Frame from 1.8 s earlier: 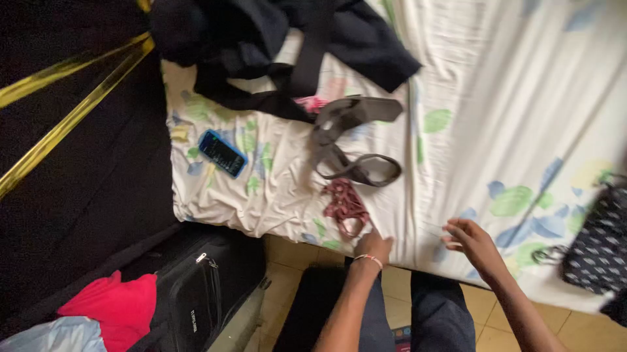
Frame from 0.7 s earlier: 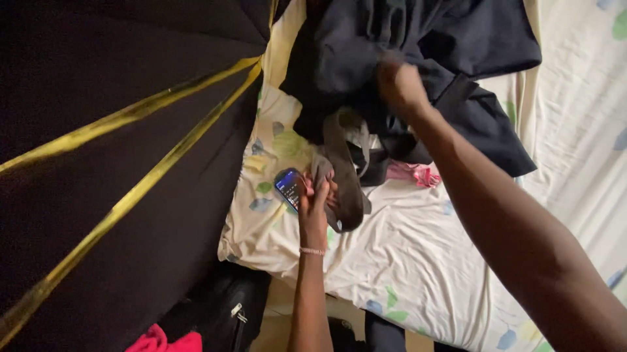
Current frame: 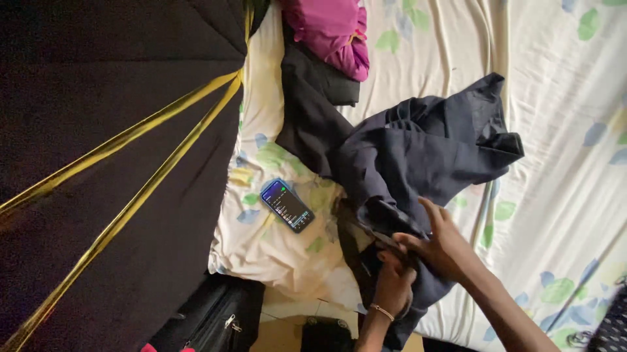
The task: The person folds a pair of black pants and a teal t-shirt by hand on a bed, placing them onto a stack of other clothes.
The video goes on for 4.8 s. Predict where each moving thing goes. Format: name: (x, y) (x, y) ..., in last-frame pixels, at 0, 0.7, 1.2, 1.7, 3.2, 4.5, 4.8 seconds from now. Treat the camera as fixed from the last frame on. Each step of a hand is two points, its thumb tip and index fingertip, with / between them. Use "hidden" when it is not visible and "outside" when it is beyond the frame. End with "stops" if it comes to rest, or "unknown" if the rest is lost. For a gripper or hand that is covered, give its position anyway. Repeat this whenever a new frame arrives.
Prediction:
black pants: (312, 108) (312, 108) (312, 108) (312, 108) outside outside outside
navy blue jacket: (416, 166) (337, 181) (230, 157) outside stops
grey-brown bra: (351, 233) (197, 195) outside stops
reddish-pink underwear: (334, 229) (203, 199) outside stops
left hand: (412, 272)/(405, 269) (224, 215)/(215, 200) (273, 226)/(265, 213) (284, 190)/(264, 170) outside outside outside
right hand: (403, 236)/(414, 209) (259, 216)/(244, 212) (321, 79)/(306, 73) (298, 67)/(306, 78) outside outside outside

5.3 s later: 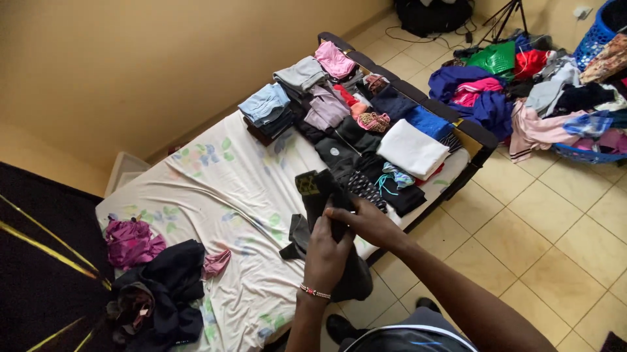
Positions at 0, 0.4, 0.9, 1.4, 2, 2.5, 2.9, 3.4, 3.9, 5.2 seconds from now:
black pants: (331, 225) (410, 221) (413, 202) (383, 235) (326, 254) (315, 225) (304, 198) (273, 154) (282, 172) (296, 197)
left hand: (351, 227)/(336, 204) (445, 232)/(407, 206) (472, 226)/(420, 206) (366, 252)/(360, 249) (264, 293)/(260, 288) (257, 268)/(256, 269) (247, 226)/(245, 224) (218, 155)/(217, 154) (280, 211)/(281, 212) (306, 240)/(309, 242)
right hand: (330, 214)/(330, 205) (432, 191)/(416, 191) (453, 212)/(436, 196) (403, 233)/(399, 224) (371, 194)/(373, 188) (361, 180)/(365, 176) (345, 149)/(344, 154) (287, 104)/(286, 105) (315, 209)/(322, 199) (318, 231)/(320, 235)

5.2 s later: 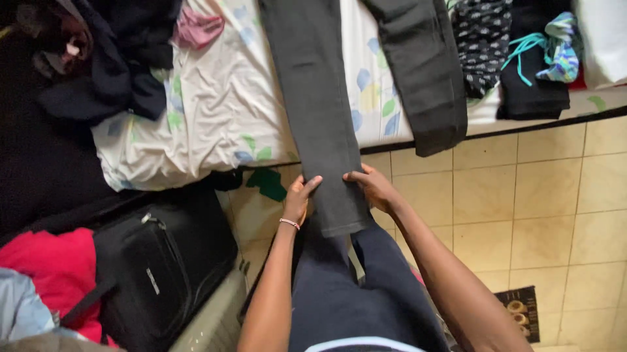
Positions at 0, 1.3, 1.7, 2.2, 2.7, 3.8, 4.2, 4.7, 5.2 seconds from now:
black pants: (328, 83) (280, 21) outside outside outside (387, 1) (408, 46) (464, 59) (449, 94)
left hand: (318, 177)/(319, 171) (296, 159)/(267, 136) (266, 73)/(265, 78) (267, 75)/(265, 86) (282, 82)/(278, 86) (422, 182)/(418, 175) (465, 185)/(450, 187) (533, 211)/(516, 211) (502, 252)/(494, 244)
right hand: (347, 174)/(342, 169) (314, 145)/(304, 134) outside outside (251, 3)/outside (507, 162)/(503, 160) (514, 180)/(520, 170) (554, 187)/(553, 191) (541, 254)/(533, 238)

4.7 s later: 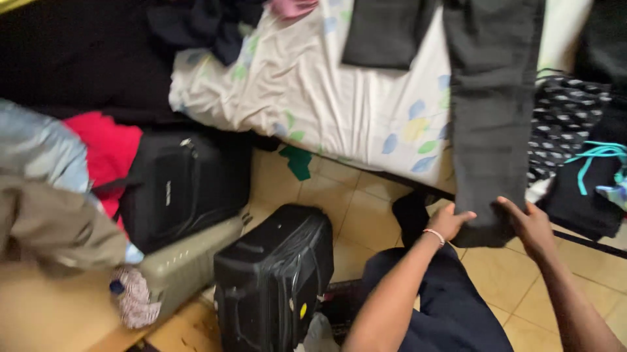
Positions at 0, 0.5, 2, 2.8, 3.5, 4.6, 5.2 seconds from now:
black pants: (480, 68) (452, 82) (458, 0) (416, 12) (406, 37) stops
left hand: (474, 213)/(462, 213) (432, 224)/(430, 220) (461, 87)/(476, 91) (438, 61)/(429, 69) (393, 96)/(394, 99) (334, 177)/(341, 176) (331, 132)/(336, 135)
right hand: (499, 199)/(499, 207) (461, 239)/(462, 230) (526, 115)/(516, 112) unknown

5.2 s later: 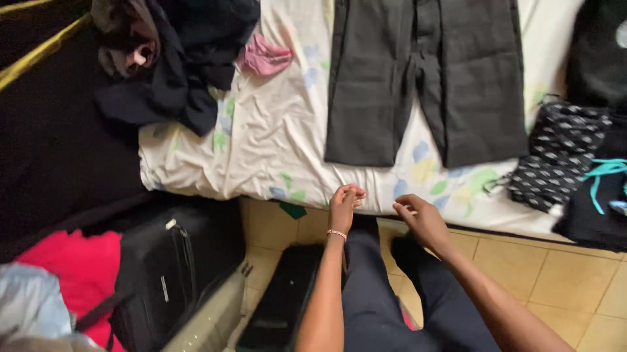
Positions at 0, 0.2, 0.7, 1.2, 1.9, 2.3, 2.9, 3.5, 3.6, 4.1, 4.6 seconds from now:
black pants: (423, 68) (423, 68) (429, 76) (426, 85) (409, 66) (436, 57) (427, 48) (425, 51) (422, 51) (419, 47) (429, 62)
left hand: (353, 185)/(357, 185) (340, 142)/(344, 143) (360, 11)/(346, 6) (351, 9)/(334, 3) outside outside (443, 140)/(435, 145) (477, 92)/(466, 83) (504, 61)/(496, 51) (509, 13)/outside (447, 3)/outside
right hand: (395, 204)/(398, 200) (368, 173)/(365, 156) (360, 156)/(357, 146) (355, 157)/(357, 150) (406, 145)/(405, 137) (463, 152)/(456, 149) (515, 128)/(502, 132) (515, 133)/(509, 140) (518, 134)/(510, 141) (507, 126)/(495, 134) (523, 128)/(535, 127)

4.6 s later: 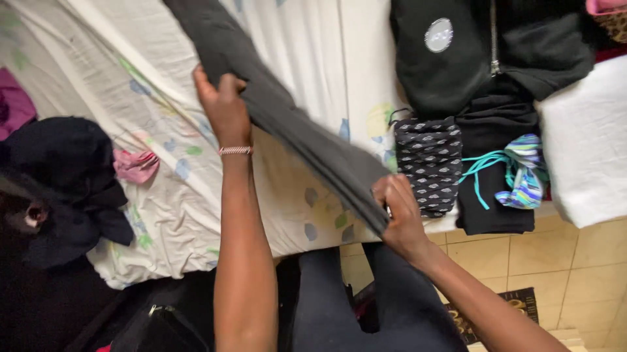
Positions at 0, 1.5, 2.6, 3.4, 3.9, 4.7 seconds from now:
black pants: (279, 117) (284, 96) (289, 98) (277, 121) (295, 191) (317, 161)
left hand: (236, 76)/(213, 58) (309, 199)/(305, 199) (304, 194)/(288, 187) (295, 231)/(281, 205) (271, 266)/(275, 249) (284, 136)/(280, 128)
right hand: (359, 205)/(375, 199) (361, 176)/(365, 175) (330, 171)/(325, 161) (316, 201)/(306, 188) (318, 265)/(313, 245) (320, 122)/(319, 110)

